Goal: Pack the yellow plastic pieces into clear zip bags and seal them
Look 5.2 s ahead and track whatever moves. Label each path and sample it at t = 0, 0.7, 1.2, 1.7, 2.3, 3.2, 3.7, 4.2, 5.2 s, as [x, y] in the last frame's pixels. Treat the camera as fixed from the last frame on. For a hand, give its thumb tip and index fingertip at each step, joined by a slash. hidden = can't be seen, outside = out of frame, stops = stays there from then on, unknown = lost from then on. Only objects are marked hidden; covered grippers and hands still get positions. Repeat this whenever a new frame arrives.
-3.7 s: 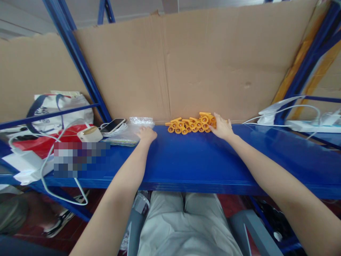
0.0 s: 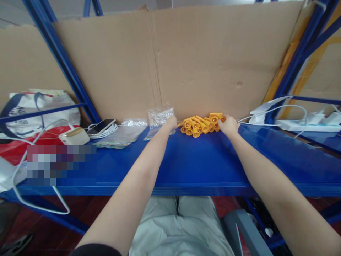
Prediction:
clear zip bag: hidden [167, 129] [157, 115] [152, 133] [153, 133] [163, 137] [170, 138] [171, 136] [178, 138]
yellow plastic piece: [217, 117] [206, 107] [198, 110] [185, 124] [182, 134] [183, 132] [186, 134] [176, 135] [170, 139]
right hand: [220, 120]/[221, 116] [209, 115]/[210, 107] [201, 115]/[201, 108] [191, 126]/[190, 122] [189, 136]/[186, 132] [183, 136]/[181, 132] [181, 139]/[179, 134] [181, 138]/[182, 134] [180, 144]/[181, 137]

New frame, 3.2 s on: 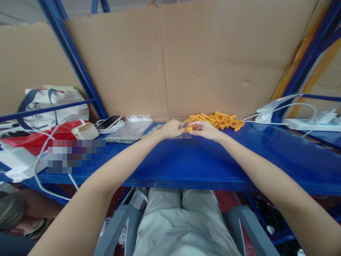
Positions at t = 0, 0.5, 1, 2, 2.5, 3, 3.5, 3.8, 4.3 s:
clear zip bag: [169, 133] [176, 134] [177, 132] [183, 134] [184, 135] [170, 133] stops
yellow plastic piece: [188, 129] [191, 130] [181, 132] [176, 135] [176, 137] [159, 135] stops
left hand: [182, 129]/[180, 133] [186, 127]/[185, 130] [158, 132]/[155, 124] [164, 132]/[166, 123] [170, 132]/[171, 126] [154, 128]/[154, 122] [152, 130]/[152, 123] stops
right hand: [188, 132]/[186, 128] [186, 135]/[185, 130] [186, 135]/[187, 131] [186, 140]/[187, 133] [185, 141]/[184, 134] [200, 123]/[196, 122] [197, 128]/[197, 123] [197, 124]/[197, 120] [189, 123]/[192, 121]

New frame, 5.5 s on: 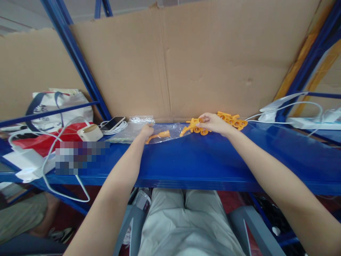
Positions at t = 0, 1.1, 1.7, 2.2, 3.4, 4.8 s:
yellow plastic piece: [191, 127] [180, 136] [177, 135] stops
right hand: [195, 125]/[198, 121] [184, 140]/[187, 136] [182, 141]/[184, 139] [184, 139]/[184, 136] [187, 136]/[188, 139] [180, 141]/[180, 144]

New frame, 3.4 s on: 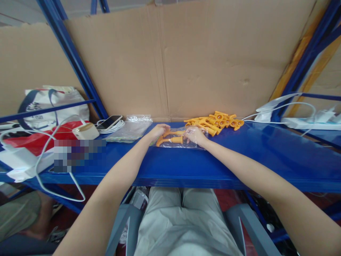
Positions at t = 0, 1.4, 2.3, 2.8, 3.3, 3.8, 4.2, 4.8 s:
yellow plastic piece: hidden hidden [206, 125] [205, 111] [188, 131] [194, 141] [194, 141] [187, 135]
left hand: [165, 132]/[171, 129] [169, 131]/[173, 132] [169, 130]/[170, 129] [166, 129]/[167, 128] [165, 129]/[165, 129] [167, 129]/[168, 133] stops
right hand: [184, 135]/[185, 138] [177, 140]/[177, 143] [203, 127]/[203, 130] [204, 118]/[203, 111] [190, 123]/[191, 120] [193, 137]/[195, 138] [195, 143]/[199, 144] [192, 136]/[193, 136]

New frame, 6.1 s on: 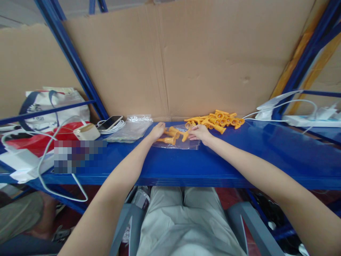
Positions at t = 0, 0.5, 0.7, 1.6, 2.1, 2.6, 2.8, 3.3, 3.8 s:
right hand: [187, 132]/[189, 129] [186, 133]/[188, 130] [185, 134]/[186, 132] [178, 140]/[175, 142] [181, 137]/[178, 134] [179, 135]/[177, 136] [176, 139]/[174, 142] [177, 141]/[173, 138] unknown

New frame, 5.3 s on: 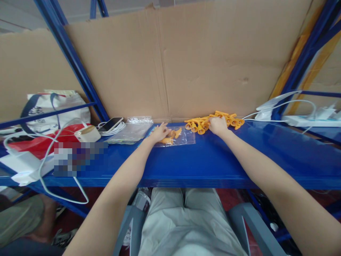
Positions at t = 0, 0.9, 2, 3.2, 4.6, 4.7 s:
yellow plastic piece: [213, 123] [194, 126] [186, 137] [176, 135] stops
left hand: [170, 130]/[169, 136] [170, 130]/[169, 134] [163, 126]/[163, 133] [161, 128]/[160, 129] [160, 128]/[156, 132] [161, 128]/[157, 132]
right hand: [211, 123]/[209, 123] [195, 119]/[196, 111] [187, 133]/[186, 131] [182, 139]/[182, 135] [198, 122]/[196, 119] [195, 126]/[193, 124]

